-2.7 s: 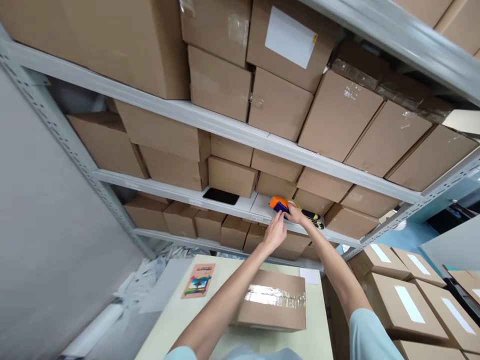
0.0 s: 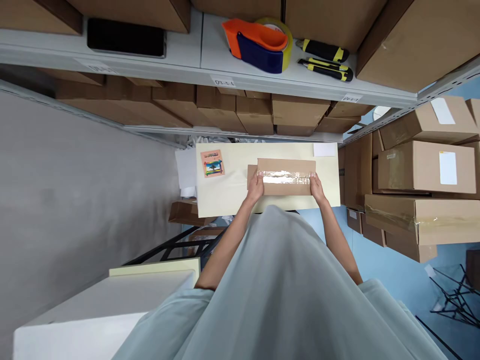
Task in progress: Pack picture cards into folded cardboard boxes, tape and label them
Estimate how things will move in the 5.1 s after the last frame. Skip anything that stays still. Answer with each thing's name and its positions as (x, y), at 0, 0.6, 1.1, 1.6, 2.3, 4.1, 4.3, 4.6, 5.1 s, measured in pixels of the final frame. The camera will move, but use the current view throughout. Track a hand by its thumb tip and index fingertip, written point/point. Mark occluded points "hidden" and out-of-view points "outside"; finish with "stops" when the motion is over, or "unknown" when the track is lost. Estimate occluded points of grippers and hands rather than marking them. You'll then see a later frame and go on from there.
small cardboard box: (285, 177) (311, 176) (306, 168) (276, 171) (275, 174) (275, 166) stops
left hand: (262, 169)/(265, 168) (294, 169)/(285, 158) (268, 173)/(265, 157) (251, 197)/(253, 187) (240, 167)/(245, 162) unknown
right hand: (312, 172)/(308, 166) (341, 176)/(332, 174) (340, 177)/(338, 167) (302, 191)/(298, 187) (308, 170)/(302, 175) (301, 170)/(305, 164) (302, 163)/(306, 153) (306, 145)/(308, 144) (301, 154)/(299, 155)

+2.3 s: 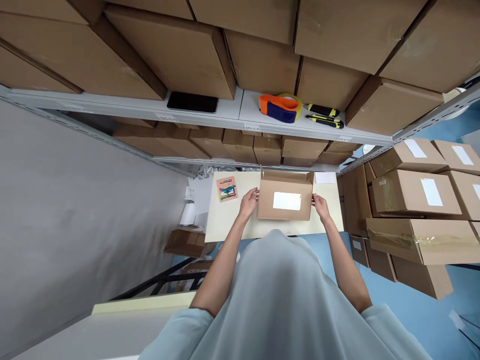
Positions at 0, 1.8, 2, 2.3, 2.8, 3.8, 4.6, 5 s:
pink picture card pack: (227, 188) (227, 188) (227, 188) (227, 188) (227, 188) (223, 189) (218, 183) (237, 181)
translucent white wrapping sheet: (201, 195) (201, 195) (201, 195) (201, 195) (201, 195) (203, 201) (214, 186) (233, 182)
right hand: (314, 192)/(308, 197) (307, 193)/(310, 189) (308, 187)/(311, 178) (310, 172)/(311, 172) (306, 180)/(305, 181) (227, 188)/(234, 187) (214, 189)/(215, 189) (232, 189)/(237, 187)

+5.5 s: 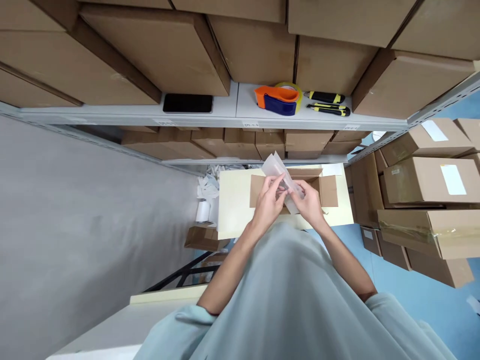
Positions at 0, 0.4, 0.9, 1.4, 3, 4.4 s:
pink picture card pack: (283, 184) (303, 198) (302, 207) (293, 207) (292, 194) hidden
translucent white wrapping sheet: (281, 180) (302, 198) (302, 207) (289, 207) (292, 194) hidden
left hand: (287, 190)/(287, 173) (297, 183)/(297, 186) (295, 192)/(296, 195) (284, 196)/(284, 197) unknown
right hand: (287, 189)/(288, 184) (312, 190)/(306, 190) (311, 192)/(305, 194) (302, 227)/(292, 199) (303, 198)/(303, 195) (318, 193)/(320, 172)

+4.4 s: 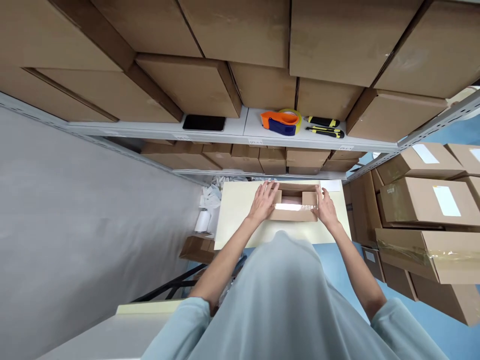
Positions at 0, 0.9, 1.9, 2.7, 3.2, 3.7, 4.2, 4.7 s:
small cardboard box: (294, 202) (292, 204) (284, 202) stops
orange and blue tape dispenser: (281, 122) (281, 122) (281, 122) (278, 118) (280, 158) (273, 191) (241, 216) (239, 229)
left hand: (272, 204)/(278, 185) (271, 204)/(267, 199) (259, 202)/(261, 198) (261, 164)/(265, 163) (257, 187)/(258, 181) (247, 217)/(250, 210) (178, 231)/(179, 211) (176, 244)/(185, 244)
right hand: (314, 208)/(316, 187) (315, 203)/(312, 203) (301, 197)/(302, 197) (280, 130)/(281, 119) (270, 170)/(274, 163) (246, 213)/(252, 202) (232, 240)/(242, 223) (238, 251)/(241, 246)

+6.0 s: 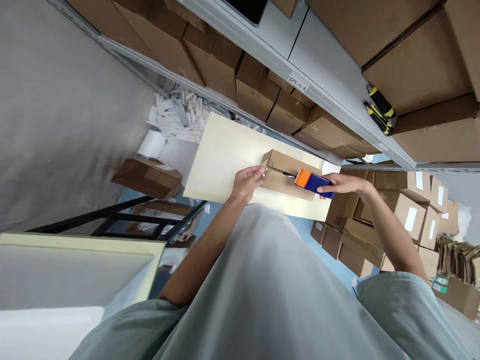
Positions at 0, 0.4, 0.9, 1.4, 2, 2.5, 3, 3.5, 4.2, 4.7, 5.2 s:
small cardboard box: (287, 174) (287, 174) (287, 174) (287, 174) (287, 174) (287, 174) (287, 174) (287, 174) (305, 184) (297, 188) (297, 188)
orange and blue tape dispenser: (314, 183) (309, 181) (304, 181) (302, 182) (307, 186) (310, 185) (352, 198) (334, 195) (334, 187) (355, 110) (336, 75)
left hand: (268, 167)/(263, 170) (265, 166)/(261, 168) (260, 165)/(257, 167) (265, 169)/(264, 169) (267, 169)/(267, 166) (267, 168)/(264, 165) (266, 167)/(264, 165) (268, 166)/(263, 165) (309, 180)/(314, 170) (352, 147)/(375, 125) (336, 130)/(350, 99)
right hand: (318, 194)/(318, 195) (312, 189)/(314, 192) (304, 188)/(310, 192) (301, 191)/(307, 193) (305, 196)/(309, 197) (308, 194)/(309, 195) (357, 206)/(353, 210) (331, 203)/(332, 202) (331, 193)/(332, 192) (360, 130)/(358, 121) (345, 90)/(345, 76)

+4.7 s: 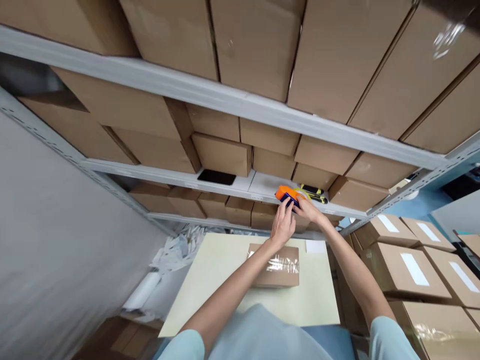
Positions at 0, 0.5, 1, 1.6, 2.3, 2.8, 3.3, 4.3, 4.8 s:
orange and blue tape dispenser: (289, 197) (274, 187) (278, 187) stops
left hand: (292, 217)/(295, 201) (283, 211)/(283, 194) (262, 267)/(263, 256) (270, 277)/(266, 260) (267, 281)/(267, 263) (272, 259)/(255, 248) unknown
right hand: (293, 206)/(293, 202) (278, 192)/(278, 186) (292, 257)/(299, 244) (298, 261)/(301, 257) (294, 267)/(295, 255) (284, 257)/(302, 247) (299, 254)/(300, 254) (299, 271)/(300, 270) (297, 292)/(294, 284)

